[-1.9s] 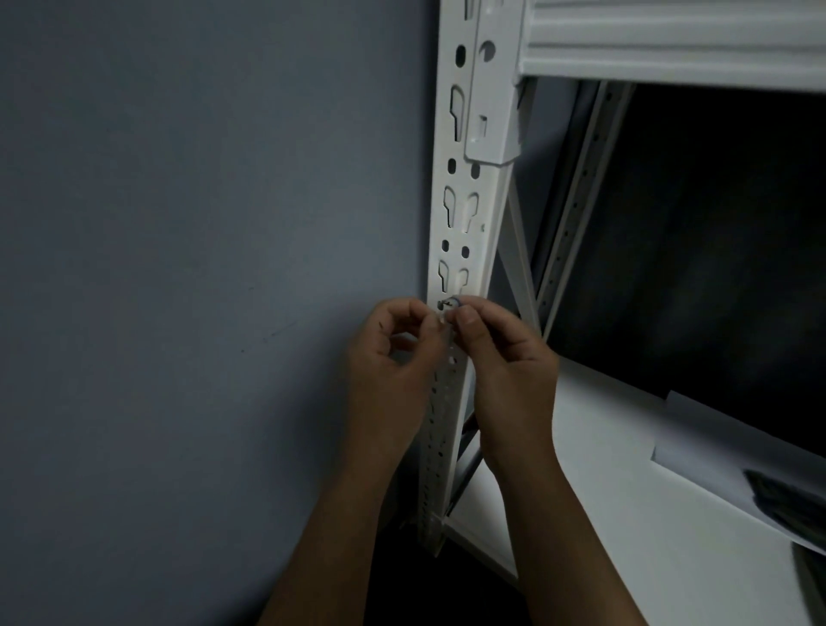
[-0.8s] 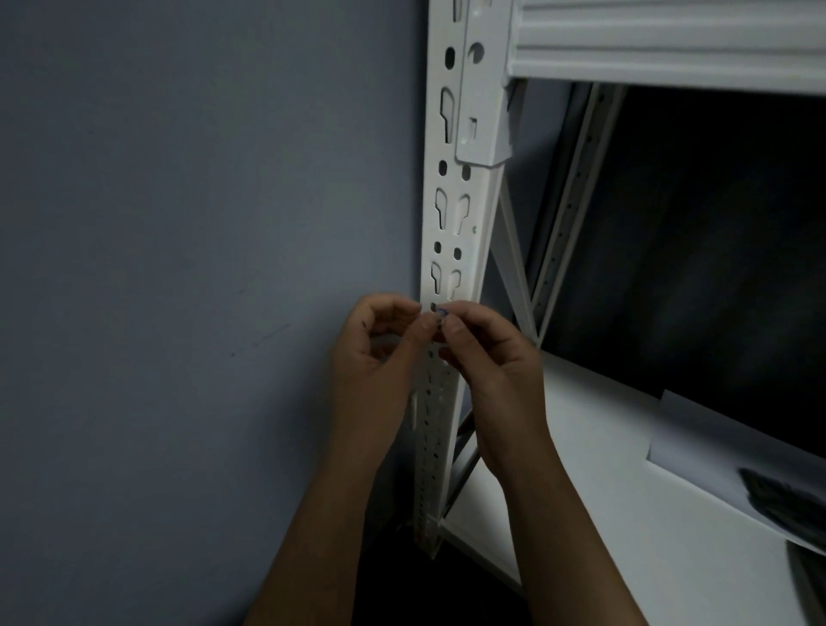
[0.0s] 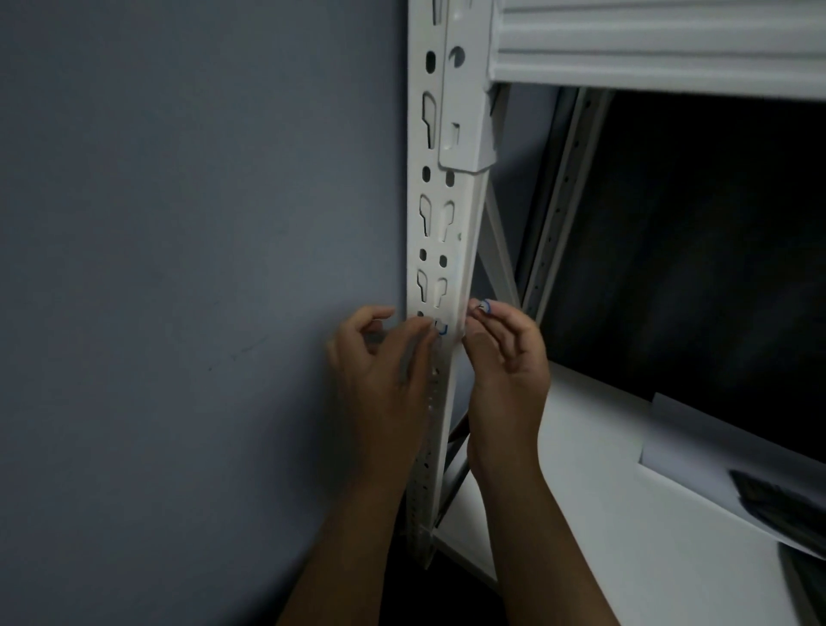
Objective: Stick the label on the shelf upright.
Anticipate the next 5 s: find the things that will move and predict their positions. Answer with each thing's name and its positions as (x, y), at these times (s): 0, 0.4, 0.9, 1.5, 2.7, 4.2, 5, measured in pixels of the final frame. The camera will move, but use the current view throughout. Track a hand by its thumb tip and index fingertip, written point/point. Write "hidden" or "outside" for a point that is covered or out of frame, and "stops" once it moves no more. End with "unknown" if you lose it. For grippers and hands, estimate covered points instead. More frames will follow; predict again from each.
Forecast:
left hand: (431, 335)/(423, 320) (425, 329)/(424, 319) (433, 324)/(425, 320) (425, 327)/(422, 325) (432, 324)/(427, 326) (433, 328)/(429, 333) (387, 294)/(392, 309)

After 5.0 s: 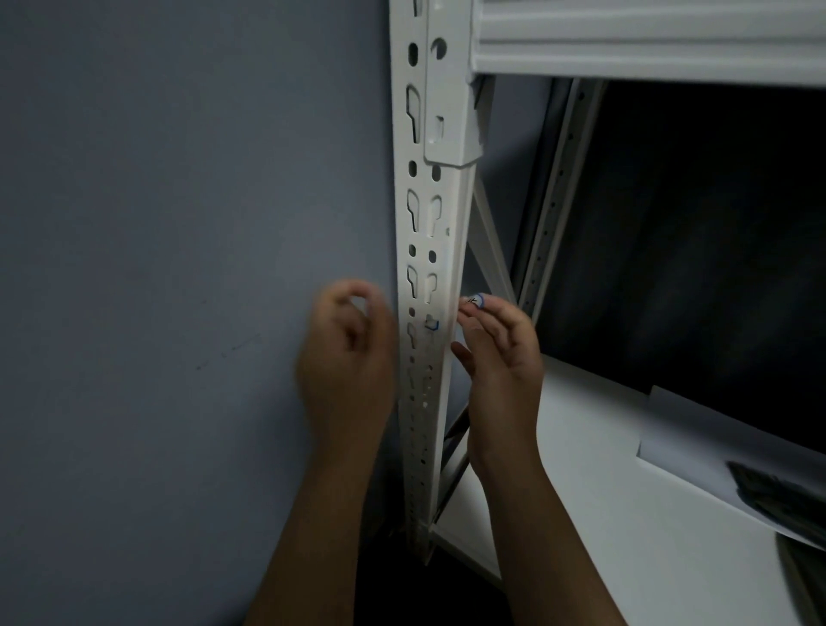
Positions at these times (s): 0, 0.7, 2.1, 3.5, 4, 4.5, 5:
old blue-bordered label: (478, 301) (475, 300) (466, 307) (470, 346) (463, 346) stops
small torn label scrap: (432, 324) (432, 325) (402, 310) hidden hidden hidden hidden
left hand: (376, 291)/(381, 305) (423, 325)/(421, 324) (392, 310)/(402, 318) (416, 330)/(415, 325) (436, 331)/(412, 322) (416, 322)/(405, 319) (413, 317)/(404, 299)
right hand: (464, 318)/(472, 298) (463, 319)/(471, 297) (463, 322)/(464, 303) (472, 342)/(475, 333) (469, 340)/(469, 330) (462, 340)/(462, 330) (462, 342)/(460, 331)

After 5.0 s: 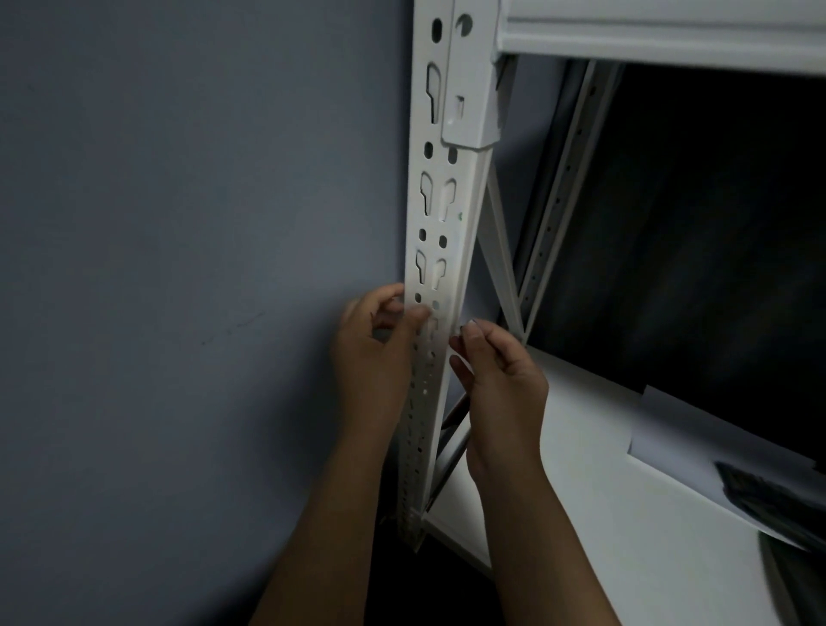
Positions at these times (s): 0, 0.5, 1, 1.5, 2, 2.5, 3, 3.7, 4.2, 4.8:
old blue-bordered label: (463, 329) (459, 328) (457, 330) (457, 330) (452, 333) (448, 352) (460, 412) hidden hidden hidden
left hand: (419, 303)/(410, 285) (413, 305)/(414, 280) (411, 291)/(413, 278) (432, 283)/(417, 278) (404, 300)/(417, 287) (409, 330)/(413, 295) (435, 433)/(438, 422) unknown
right hand: (467, 330)/(465, 319) (463, 329)/(459, 320) (464, 328)/(456, 320) (461, 329)/(457, 319) (458, 329)/(451, 323) (456, 352)/(449, 344) (464, 417)/(455, 404) unknown

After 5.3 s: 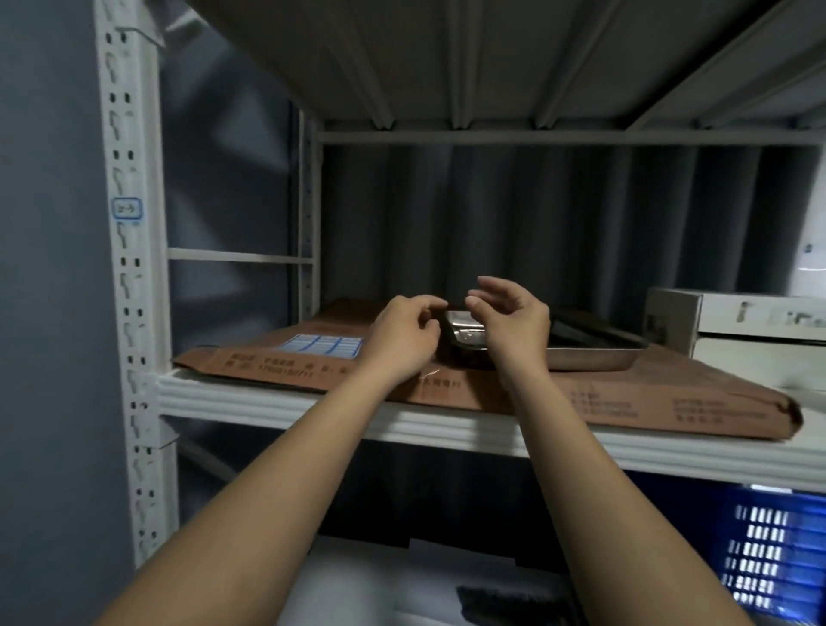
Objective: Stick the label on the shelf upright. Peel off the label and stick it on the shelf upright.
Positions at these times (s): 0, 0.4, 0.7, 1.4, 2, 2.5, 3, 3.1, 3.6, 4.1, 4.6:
sheet of blue-bordered labels: (323, 345) (323, 345) (323, 345) (295, 343) (162, 484) (87, 604) outside outside outside outside outside
label marked 1-4: hidden hidden hidden hidden (144, 416) (78, 508) (120, 602) outside outside outside (76, 620)
left hand: (436, 316)/(449, 298) (440, 308)/(451, 306) (439, 297)/(438, 309) (246, 327)/(249, 331) (105, 517)/(111, 515) outside outside outside outside/(54, 608) outside/(79, 621) outside
right hand: (468, 298)/(475, 279) (495, 303)/(492, 276) (481, 288)/(480, 286) (271, 355)/(298, 362) (157, 611)/(145, 581) (168, 593)/(132, 575) (76, 613)/(75, 600) outside/(54, 621) outside outside outside/(89, 617)

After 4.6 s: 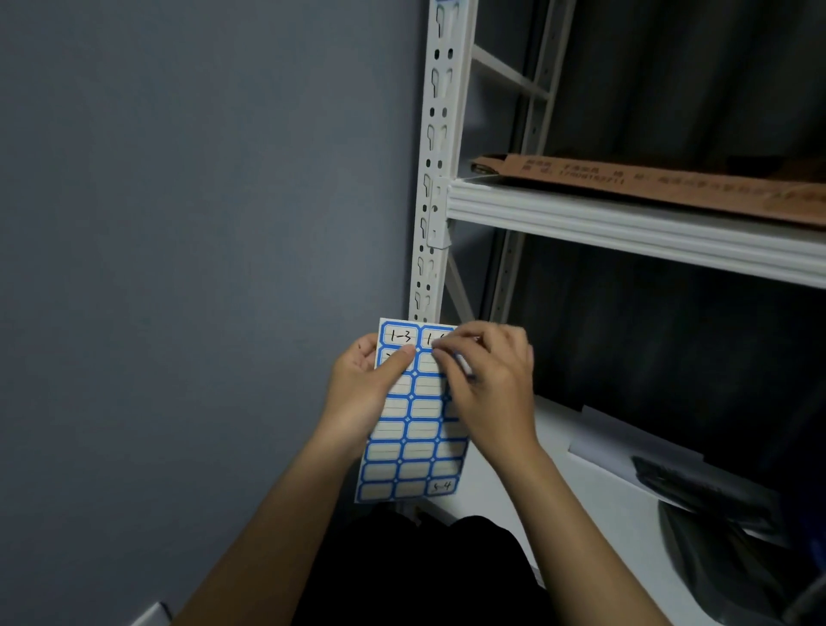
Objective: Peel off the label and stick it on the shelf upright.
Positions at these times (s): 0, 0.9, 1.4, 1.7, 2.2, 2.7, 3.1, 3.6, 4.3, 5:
sheet of blue-bordered labels: (418, 410) (402, 410) (401, 408) (403, 410) (397, 391) (558, 170) (655, 115) (735, 129) hidden hidden
label marked 1-4: (436, 337) (427, 340) (429, 342) (432, 343) (471, 311) (594, 129) (715, 27) (600, 96) (396, 282) (414, 325)
left hand: (412, 344)/(406, 341) (415, 339)/(402, 329) (417, 340)/(404, 328) (417, 342)/(405, 329) (378, 314)/(366, 309) (526, 98)/(500, 100) (617, 112)/(586, 89) (599, 78)/(595, 89) (378, 273)/(383, 273) (403, 316)/(408, 317)
right hand: (440, 348)/(443, 338) (426, 349)/(421, 339) (425, 351)/(422, 349) (430, 350)/(423, 351) (487, 324)/(483, 319) (601, 141)/(597, 143) (731, 38)/(718, 49) (615, 100)/(613, 94) (413, 286)/(411, 279) (425, 332)/(423, 331)

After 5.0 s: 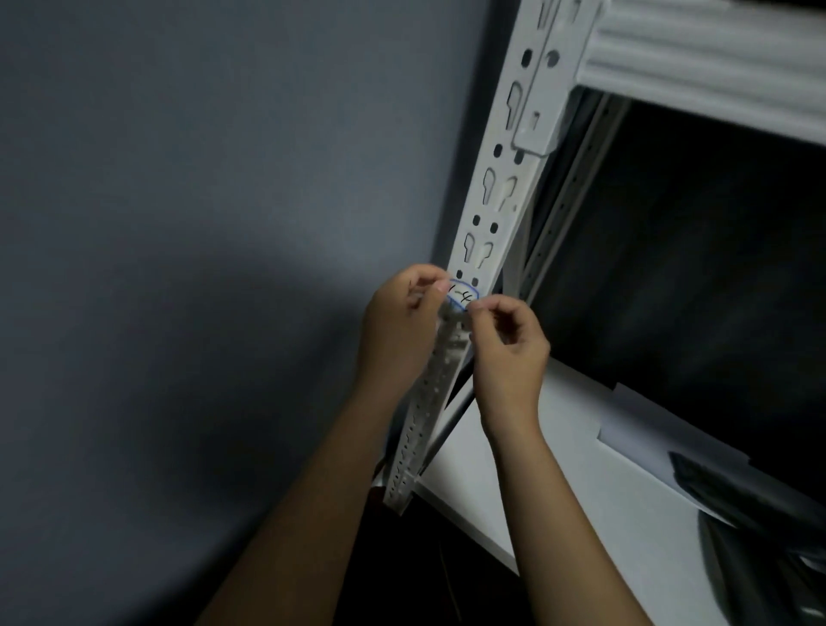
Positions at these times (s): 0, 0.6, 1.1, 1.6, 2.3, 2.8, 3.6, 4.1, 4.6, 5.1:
label marked 1-4: (461, 294) (466, 274) (465, 276) (467, 277) (466, 277) (465, 276) (465, 275) (465, 276) (473, 277) (465, 277)
left hand: (443, 277)/(456, 282) (442, 259)/(455, 258) (446, 259)/(452, 263) (446, 259)/(449, 266) (443, 262)/(447, 267) (442, 263)/(446, 268) (446, 262)/(448, 268) (430, 263)/(428, 243) (427, 280)/(449, 269) (428, 282)/(448, 265)
right hand: (475, 307)/(473, 306) (488, 280)/(486, 281) (486, 284)/(483, 287) (487, 284)/(485, 284) (482, 286)/(484, 286) (482, 284)/(484, 288) (481, 283)/(484, 286) (492, 282)/(517, 279) (450, 252)/(490, 254) (481, 273)/(486, 247)

